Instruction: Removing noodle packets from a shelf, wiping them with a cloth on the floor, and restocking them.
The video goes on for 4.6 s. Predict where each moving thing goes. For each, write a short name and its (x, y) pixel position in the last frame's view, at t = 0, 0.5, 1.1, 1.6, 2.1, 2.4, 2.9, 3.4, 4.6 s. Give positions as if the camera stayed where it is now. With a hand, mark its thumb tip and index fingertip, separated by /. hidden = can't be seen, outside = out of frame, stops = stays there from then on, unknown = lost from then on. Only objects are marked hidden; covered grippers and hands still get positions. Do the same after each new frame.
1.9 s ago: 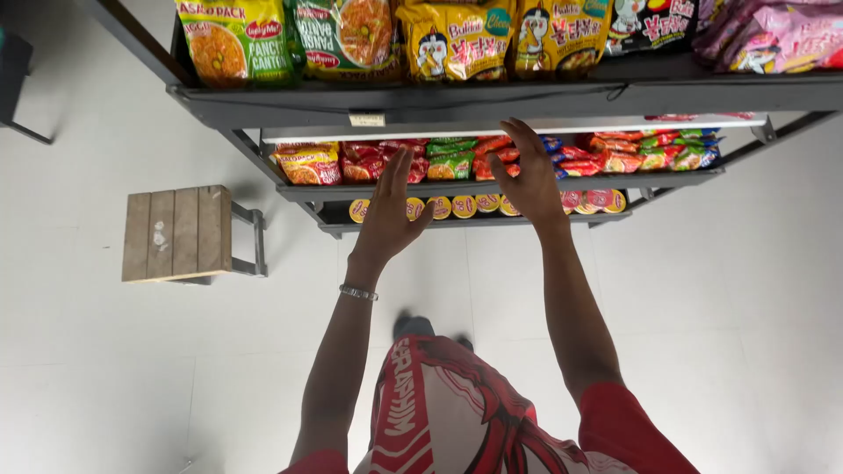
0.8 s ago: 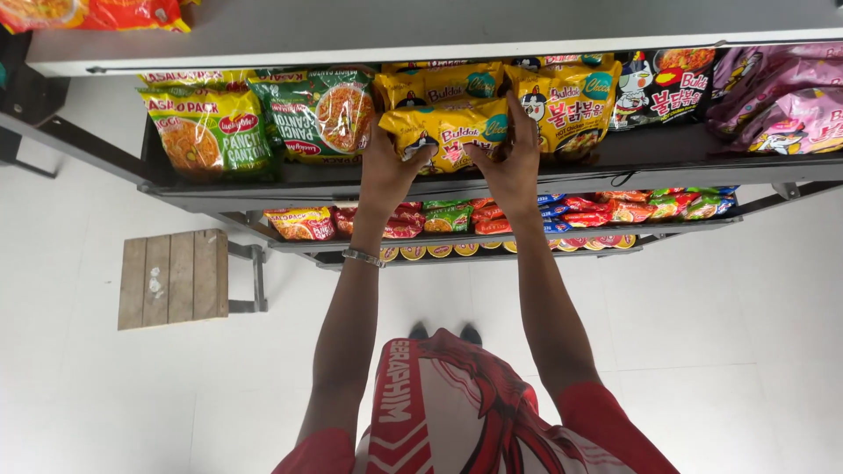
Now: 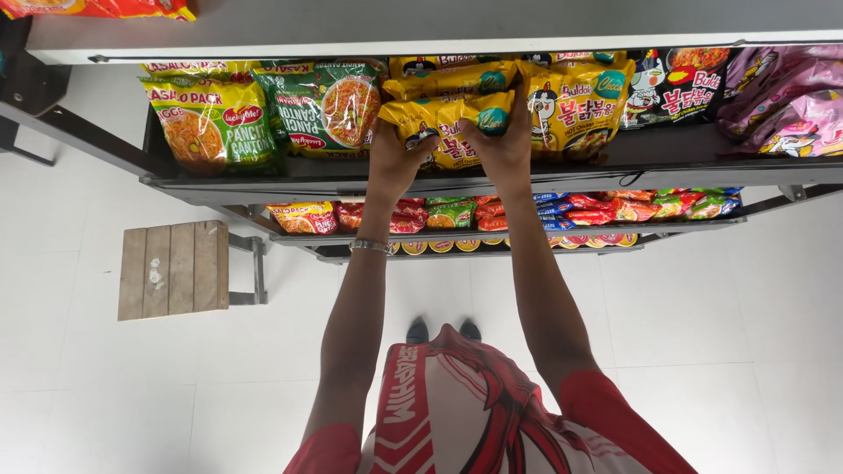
yellow Buldak cheese noodle packet: (448, 129) (461, 139) (451, 138) (326, 282) (100, 460) (13, 450) outside (73, 258) (130, 297)
yellow Buldak cheese noodle packet: (448, 83) (464, 95) (455, 96) (298, 228) (45, 440) outside outside (72, 245) (134, 242)
yellow Buldak cheese noodle packet: (580, 112) (582, 107) (565, 115) (445, 193) (119, 389) (64, 380) (70, 265) (160, 245) (181, 235)
left hand: (436, 138)/(412, 111) (449, 153)/(427, 109) (444, 148)/(424, 110) (315, 295)/(286, 262) outside/(57, 460) outside outside (59, 252)/(69, 253) (130, 303)/(118, 290)
right hand: (465, 120)/(501, 80) (519, 130)/(536, 123) (569, 103)/(588, 80) (436, 198)/(457, 174) (117, 397)/(95, 389) (39, 379)/(45, 374) (62, 241)/(77, 244) (165, 228)/(178, 234) (145, 296)/(161, 289)

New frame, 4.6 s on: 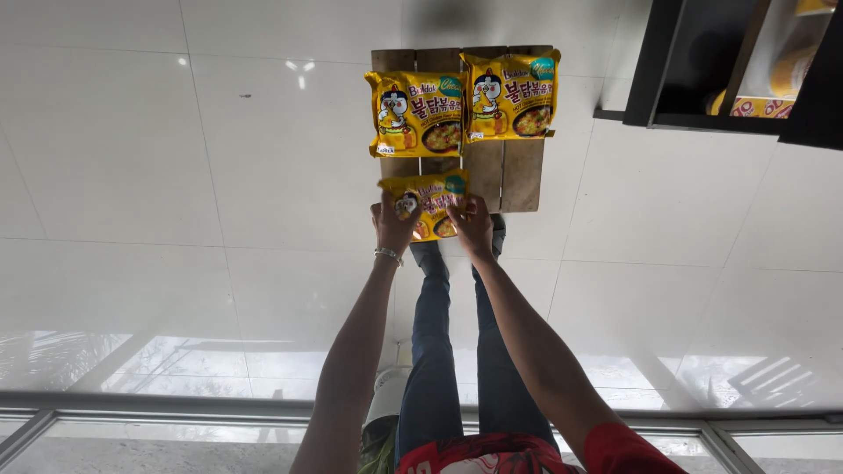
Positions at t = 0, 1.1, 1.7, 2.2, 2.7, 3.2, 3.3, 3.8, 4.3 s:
yellow Buldak cheese noodle packet: (424, 207) (450, 198) stops
left hand: (421, 213)/(395, 191) outside outside unknown
right hand: (448, 207)/(465, 195) outside outside unknown

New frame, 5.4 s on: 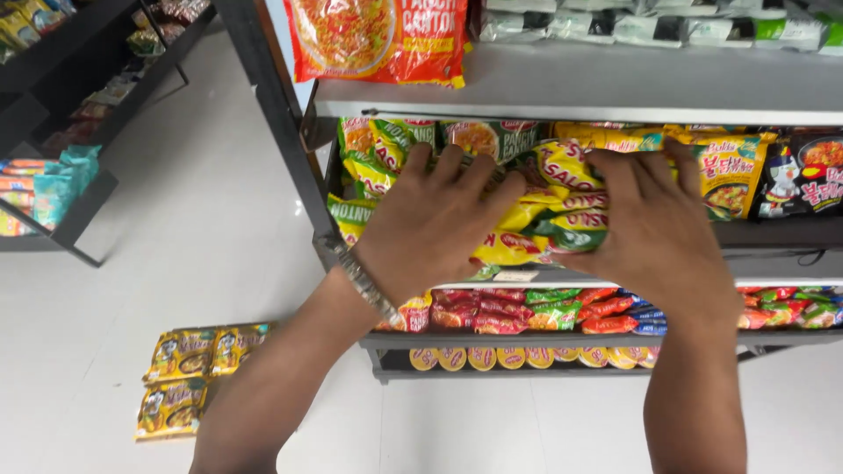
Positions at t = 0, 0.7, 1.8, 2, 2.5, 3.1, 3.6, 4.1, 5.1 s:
bunch of light green Pancit Canton packets: (428, 211) (74, 461) (155, 387) (170, 384) (216, 359) (198, 359) (209, 352) (195, 359) (195, 359)
dark green Pancit Canton packet: (580, 221) (247, 419) (266, 409) (256, 391) (248, 417) stops
dark green Pancit Canton packet: hidden hidden hidden hidden (235, 452) (235, 452) (235, 452) (235, 452) outside
dark green Pancit Canton packet: (569, 169) (164, 389) hidden hidden hidden (242, 385) stops
left hand: (471, 261)/(509, 175) (55, 473)/(90, 389) (144, 370)/(173, 336) (157, 368)/(191, 335) (206, 340)/(230, 320) (187, 335)/(198, 322) (179, 363)/(175, 333) (198, 452)/(202, 427) outside
right hand: (560, 260)/(596, 156) (170, 463)/(194, 371) (225, 373)/(227, 340) (194, 371)/(225, 354) (205, 373)/(242, 337) (197, 357)/(220, 349) (227, 367)/(251, 358) outside/(296, 461) outside

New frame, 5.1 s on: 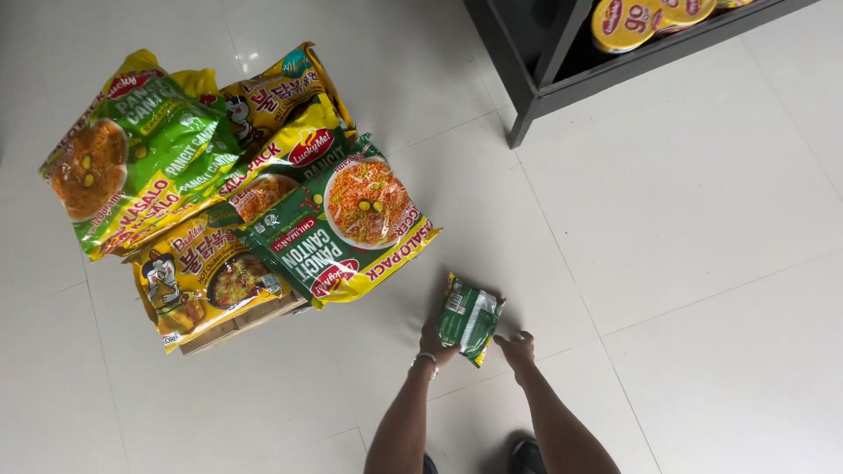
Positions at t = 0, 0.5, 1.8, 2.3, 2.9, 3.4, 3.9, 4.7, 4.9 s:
dark green Pancit Canton packet: (469, 319) (485, 374) (131, 283) stops
left hand: (460, 345)/(432, 310) (460, 395)/(451, 369) unknown
right hand: (492, 337)/(520, 333) (519, 372)/(516, 361) unknown

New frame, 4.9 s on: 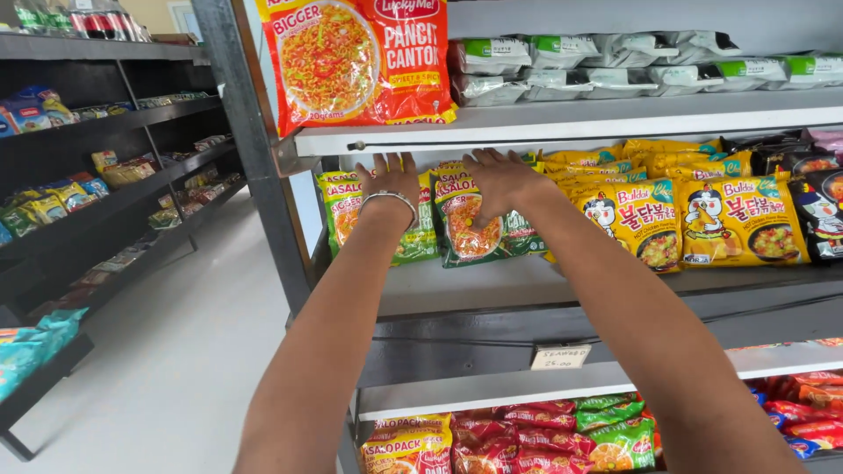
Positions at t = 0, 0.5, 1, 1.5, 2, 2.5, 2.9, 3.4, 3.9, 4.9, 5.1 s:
bunch of light green Pancit Canton packets: (379, 217) (383, 218) (383, 232) (387, 239) (389, 230) (5, 452) outside outside outside outside outside
bunch of dark green Pancit Canton packets: (487, 217) (488, 220) (499, 227) (504, 239) (573, 220) (368, 459) outside outside outside outside outside
left hand: (413, 205)/(404, 147) (422, 238)/(396, 164) (420, 256)/(410, 192) (418, 266)/(415, 212) (447, 273)/(427, 174) outside outside outside outside outside outside
right hand: (480, 232)/(466, 157) (477, 242)/(466, 169) (497, 253)/(478, 184) (497, 265)/(481, 208) (598, 279)/(580, 196) outside/(389, 448) outside outside outside outside outside

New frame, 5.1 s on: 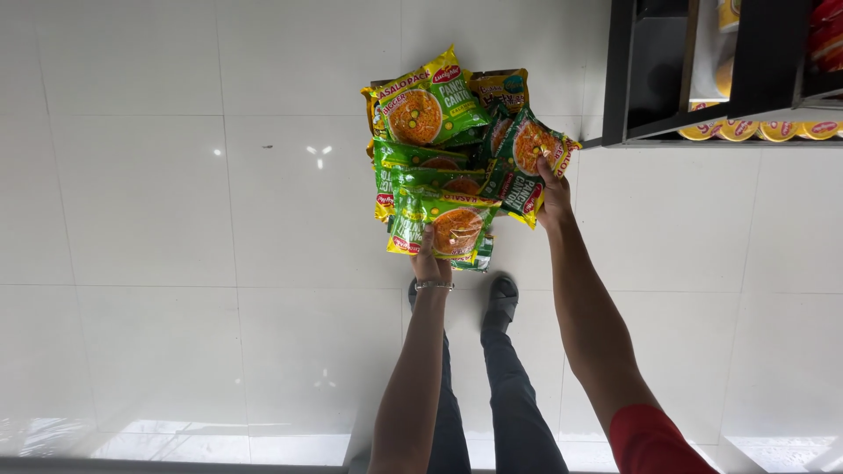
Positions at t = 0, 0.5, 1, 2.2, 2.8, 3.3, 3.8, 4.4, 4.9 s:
dark green Pancit Canton packet: (476, 255) (476, 255) (476, 255) (476, 255) (476, 255) (476, 255) (476, 255) (473, 266) (489, 276)
bunch of light green Pancit Canton packets: (437, 208) (438, 213) (443, 215) (430, 158) (427, 157) (427, 166) stops
bunch of dark green Pancit Canton packets: (527, 163) (558, 155) (538, 160) (517, 158) (514, 142) (514, 152) stops
left hand: (428, 229)/(423, 218) (422, 229)/(418, 218) (433, 235)/(421, 225) (426, 182)/(405, 188) (436, 204)/(406, 204) (441, 215)/(413, 215) (456, 247)/(442, 238) (467, 277)/(451, 262) (468, 302)/(456, 281)
right hand: (544, 159)/(535, 157) (585, 152)/(571, 145) (560, 152)/(560, 148) (551, 155)/(544, 154) (539, 134)/(538, 132) (564, 144)/(570, 142) (498, 243)/(504, 243) (495, 248)/(491, 256) (500, 298)/(517, 273)

